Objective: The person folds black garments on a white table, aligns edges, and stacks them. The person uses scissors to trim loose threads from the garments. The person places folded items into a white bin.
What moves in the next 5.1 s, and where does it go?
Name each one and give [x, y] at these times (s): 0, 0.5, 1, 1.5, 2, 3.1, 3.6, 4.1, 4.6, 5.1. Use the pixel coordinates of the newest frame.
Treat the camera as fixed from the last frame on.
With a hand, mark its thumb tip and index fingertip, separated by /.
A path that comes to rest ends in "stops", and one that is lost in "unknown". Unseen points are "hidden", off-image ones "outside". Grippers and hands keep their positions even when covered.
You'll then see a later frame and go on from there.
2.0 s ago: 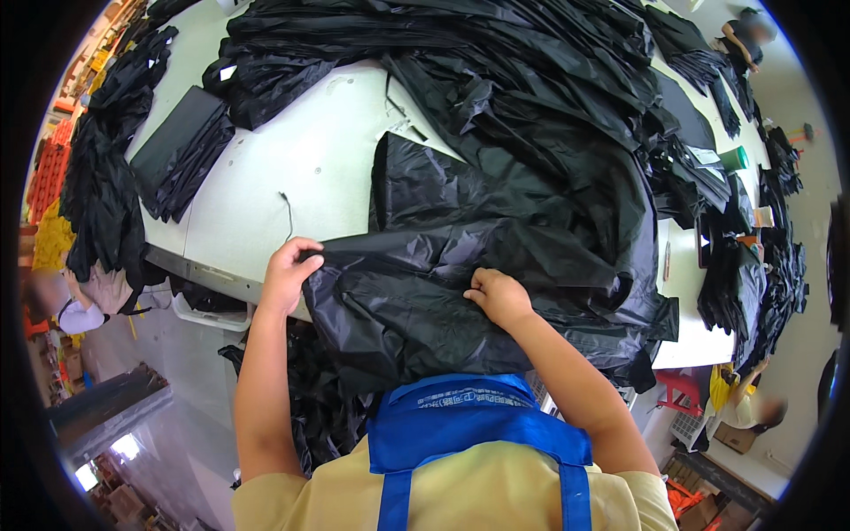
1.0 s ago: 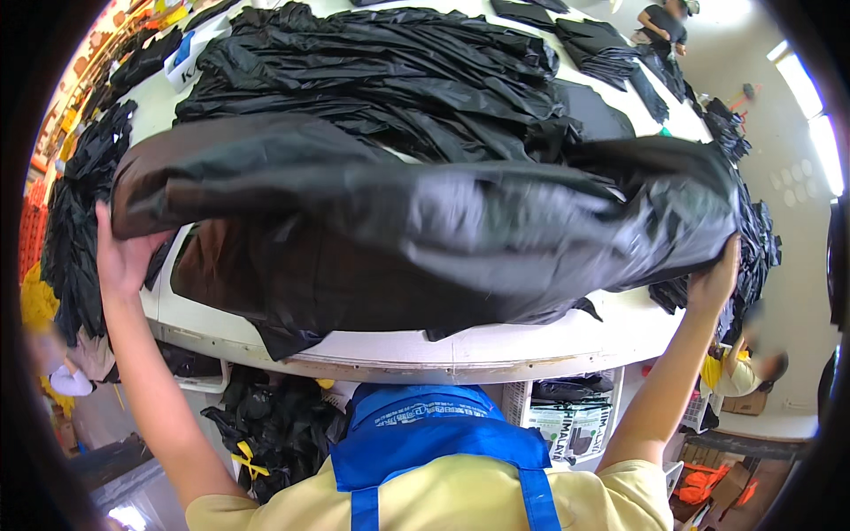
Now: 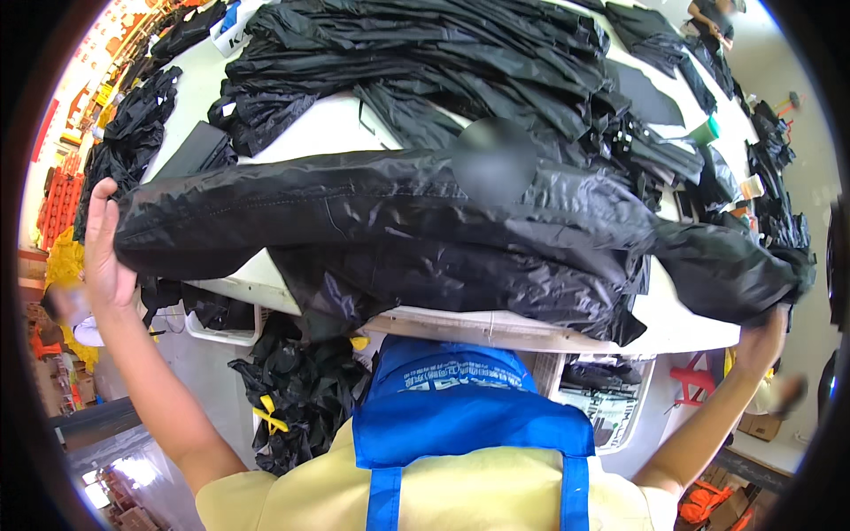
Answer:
black rain jacket: [438, 232] [450, 142] [713, 10] [414, 165] [420, 184] [431, 198] [403, 192] [381, 168] [413, 159] [450, 145]
left hand: [113, 206]/[119, 184] [151, 13]/[136, 31] unknown

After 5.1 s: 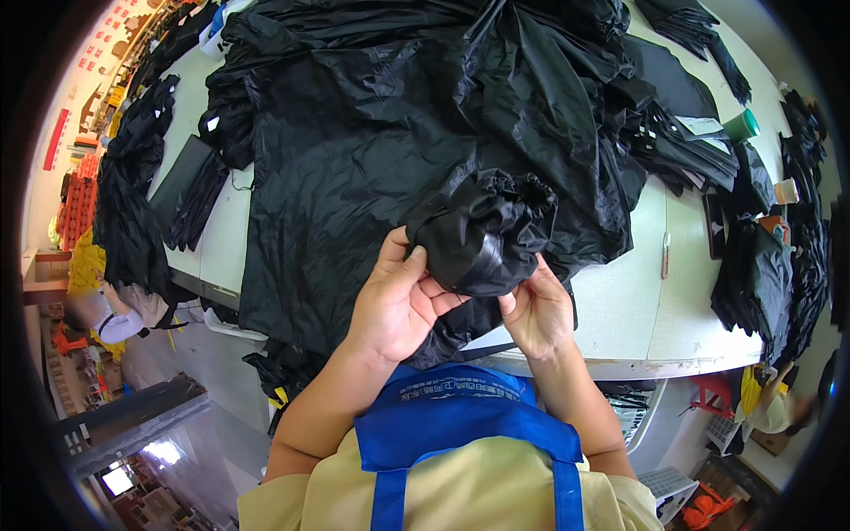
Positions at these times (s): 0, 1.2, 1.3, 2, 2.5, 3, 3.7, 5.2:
black rain jacket: [405, 173] [395, 175] [392, 177] [377, 184] [390, 181] [372, 194] [377, 214] [369, 221]
small thread snips: [665, 256] [507, 292] [506, 294] [579, 313] hidden hidden hidden [621, 313]
left hand: [414, 248]/[423, 226] [461, 292]/[441, 229] [460, 294]/[439, 232] [451, 306]/[425, 233] [453, 368]/[424, 247] [391, 342]/[399, 333] [253, 292]/[263, 270] [251, 292]/[264, 289]
right hand: [532, 259]/[518, 240] [502, 313]/[517, 264] [498, 314]/[514, 266] [520, 311]/[548, 274] [544, 245]/[490, 251] [468, 275]/[490, 279] [463, 361]/[459, 347] [513, 268]/[545, 245]

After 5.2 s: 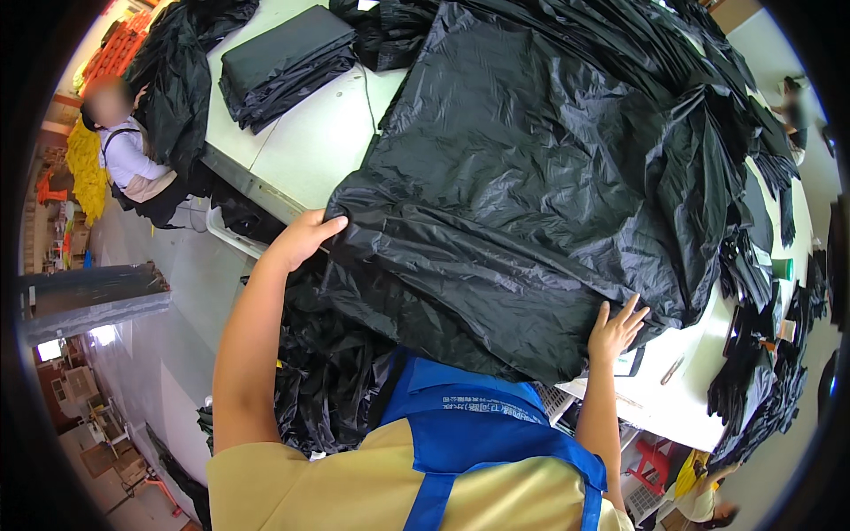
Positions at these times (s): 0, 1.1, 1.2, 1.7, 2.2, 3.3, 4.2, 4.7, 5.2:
black rain jacket: [525, 206] [537, 217] [533, 222] [538, 222] [543, 229] [552, 248] [579, 238] [591, 227] [547, 262]
left hand: [341, 217]/[351, 219] [347, 296]/[333, 264] [339, 301]/[326, 249] [376, 213]/[365, 213] [363, 229]/[369, 226] [475, 187]/[483, 151] [630, 233]/[647, 201] [639, 221]/[639, 183] [500, 281]/[522, 256]
right hand: [606, 304]/[638, 296] [571, 394]/[565, 380] [581, 407]/[582, 389] [622, 262]/[639, 239] [637, 283]/[638, 284] [653, 243]/[668, 219] [702, 149]/[702, 148] [732, 164]/[734, 159] [671, 300]/[702, 271]

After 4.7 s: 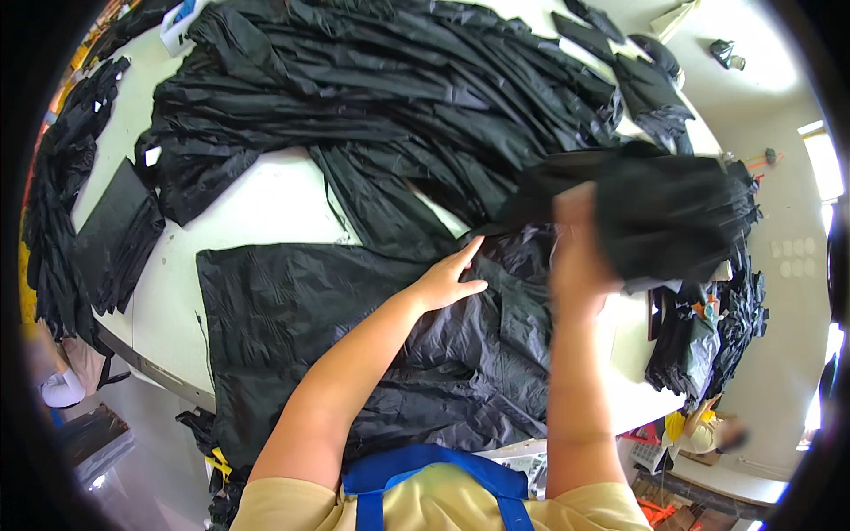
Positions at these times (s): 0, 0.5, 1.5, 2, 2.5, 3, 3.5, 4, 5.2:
black rain jacket: [412, 339] [406, 349] [429, 353] [393, 348] [348, 373] [386, 403] [410, 427] [482, 398] [433, 407]
small thread snips: [596, 361] [596, 361] [596, 361] [596, 361] [596, 361] [596, 361] [596, 361] [596, 361] [471, 441]
left hand: [484, 286]/[479, 238] [337, 422]/[363, 373] [438, 239]/[430, 246] [213, 272]/[180, 257] [332, 463]/[325, 452] [375, 429]/[391, 432] [430, 493]/[421, 472] [435, 465]/[431, 455] [451, 469]/[457, 445]
right hand: [577, 212]/[581, 202] [556, 336]/[586, 295] [572, 373]/[573, 370] [447, 345]/[454, 307] [359, 404]/[361, 355] [440, 437]/[425, 434] [472, 450]/[456, 463] [602, 374]/[616, 372] [474, 460]/[482, 454]

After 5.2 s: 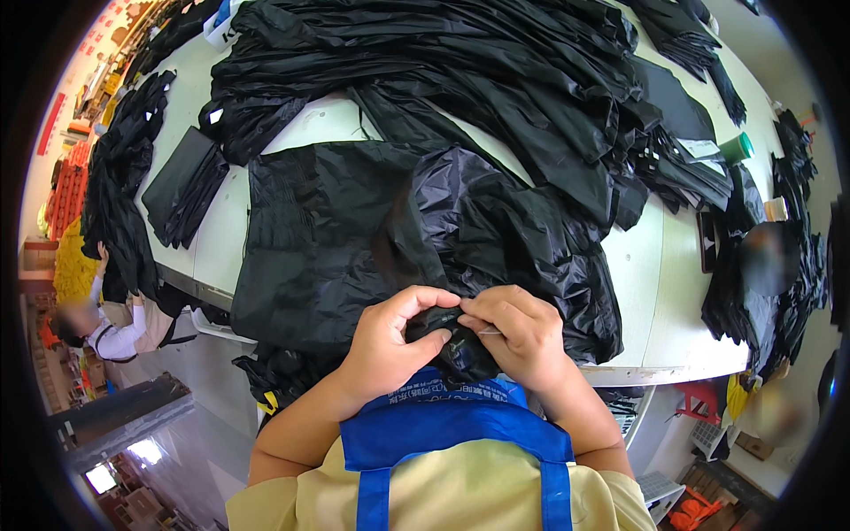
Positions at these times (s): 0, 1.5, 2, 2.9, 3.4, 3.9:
black rain jacket: [425, 252] [405, 255] [402, 256] [383, 259] [408, 251] [384, 236]
small thread snips: [486, 329] [464, 332] [646, 266] [643, 296] stops
left hand: [446, 336]/[451, 303] [446, 352]/[456, 324] [435, 343]/[434, 311] [315, 298]/[306, 281] [258, 210]/[258, 207] [282, 185]/[287, 190]
right hand: [469, 323]/[471, 305] [469, 345]/[482, 334] [640, 263]/[651, 267] [376, 343]/[386, 311] [544, 271]/[564, 237] [510, 151]/[516, 153]

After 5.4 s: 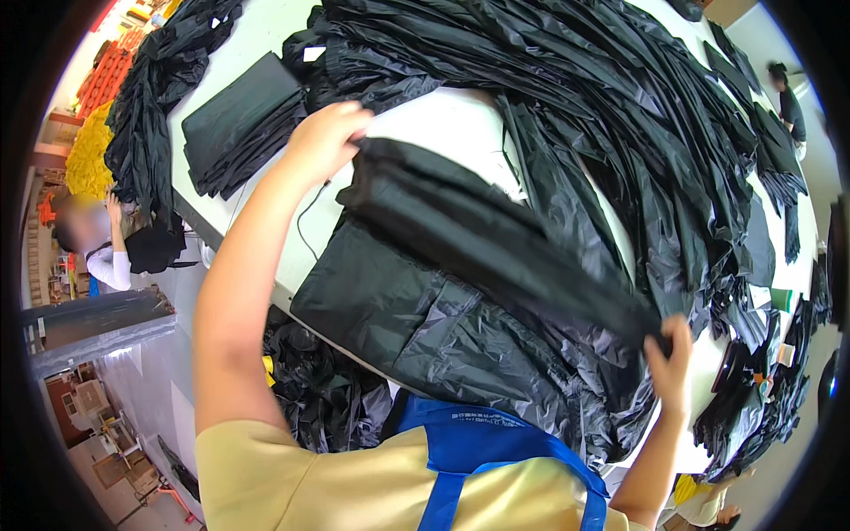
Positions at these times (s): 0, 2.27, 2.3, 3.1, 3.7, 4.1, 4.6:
black rain jacket: [485, 299] [513, 356] [514, 359] [579, 379] [571, 375] [580, 374] [577, 369]
left hand: [348, 150]/[355, 137] [365, 306]/[346, 279] [364, 306]/[345, 280] [532, 421]/[548, 389] [459, 377]/[465, 351] [537, 396]/[556, 363] [520, 386]/[532, 355]
right hand: [644, 349]/[654, 340] [443, 362]/[477, 325] [446, 360]/[485, 323] [563, 361]/[582, 349] [562, 362]/[570, 342] [609, 370]/[610, 355] [734, 409]/[719, 423]

